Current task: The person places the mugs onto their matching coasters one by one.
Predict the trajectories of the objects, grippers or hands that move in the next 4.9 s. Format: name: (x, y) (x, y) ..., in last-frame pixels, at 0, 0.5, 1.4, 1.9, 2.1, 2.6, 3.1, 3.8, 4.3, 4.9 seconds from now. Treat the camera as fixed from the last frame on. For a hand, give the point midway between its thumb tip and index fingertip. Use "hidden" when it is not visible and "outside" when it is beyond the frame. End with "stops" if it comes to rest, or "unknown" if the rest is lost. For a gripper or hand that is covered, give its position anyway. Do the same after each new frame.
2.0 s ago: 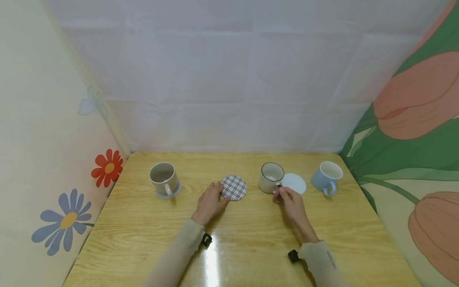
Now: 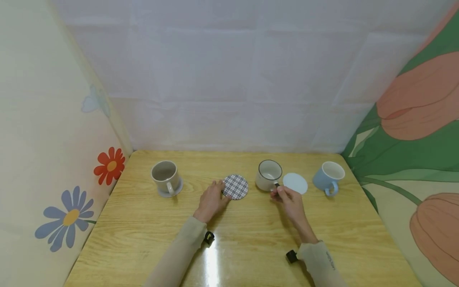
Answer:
white mug with black rim: (269, 175) (267, 175) (262, 175) (261, 175) (260, 175) (258, 175) (255, 175) (251, 175) (249, 175) (247, 175)
right hand: (280, 191) (279, 190) (274, 191) (273, 190) (273, 190) (271, 190) (269, 190) (265, 190) (262, 190) (261, 191)

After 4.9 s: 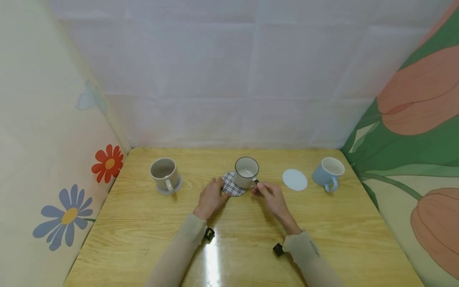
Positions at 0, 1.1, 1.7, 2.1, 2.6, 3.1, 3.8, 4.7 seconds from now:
white mug with black rim: (246, 172) (241, 173) (240, 173) (238, 174) stops
right hand: (260, 188) (255, 188) (254, 188) (252, 188) (250, 189) stops

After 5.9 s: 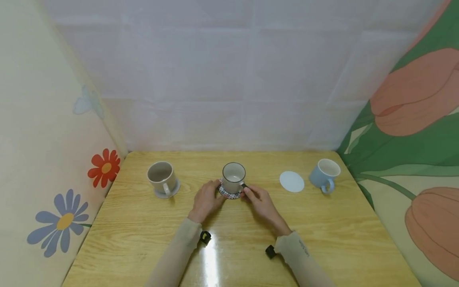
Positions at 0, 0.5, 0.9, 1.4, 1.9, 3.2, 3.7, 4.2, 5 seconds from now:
left hand: (228, 190) (228, 191) (229, 191) (228, 181) (231, 178) (254, 176) (262, 178) (267, 176) (273, 178)
right hand: (247, 192) (250, 190) (254, 189) (268, 185) (280, 181) (297, 179) (301, 178) (306, 178) (318, 177)

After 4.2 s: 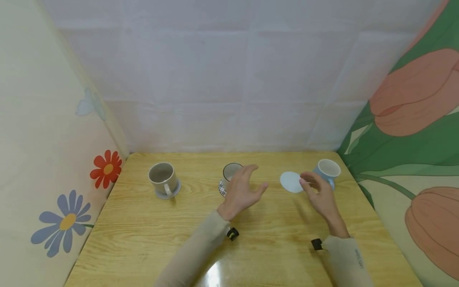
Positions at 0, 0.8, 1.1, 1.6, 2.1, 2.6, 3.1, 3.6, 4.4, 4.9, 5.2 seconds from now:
left hand: (267, 176) (273, 178) (276, 179) (278, 179) (279, 178) (280, 179) (282, 179) (286, 178) (289, 178) (291, 181) (291, 183)
right hand: (307, 178) (318, 177) (321, 178) (325, 179) (327, 178) (330, 179) (333, 180) (337, 180) (340, 184) stops

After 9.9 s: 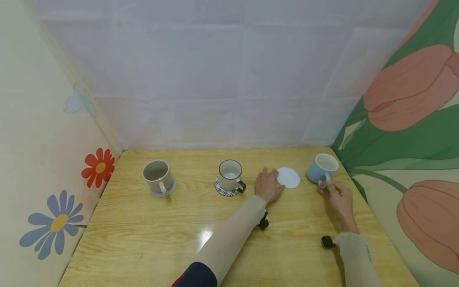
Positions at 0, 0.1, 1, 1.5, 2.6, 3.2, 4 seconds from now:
light blue mug: (322, 169) (322, 169) (320, 170) (316, 171) (309, 170) (306, 170) (302, 170)
right hand: (329, 184) (330, 184) (328, 185) (324, 186) (318, 187) (317, 186) (313, 186)

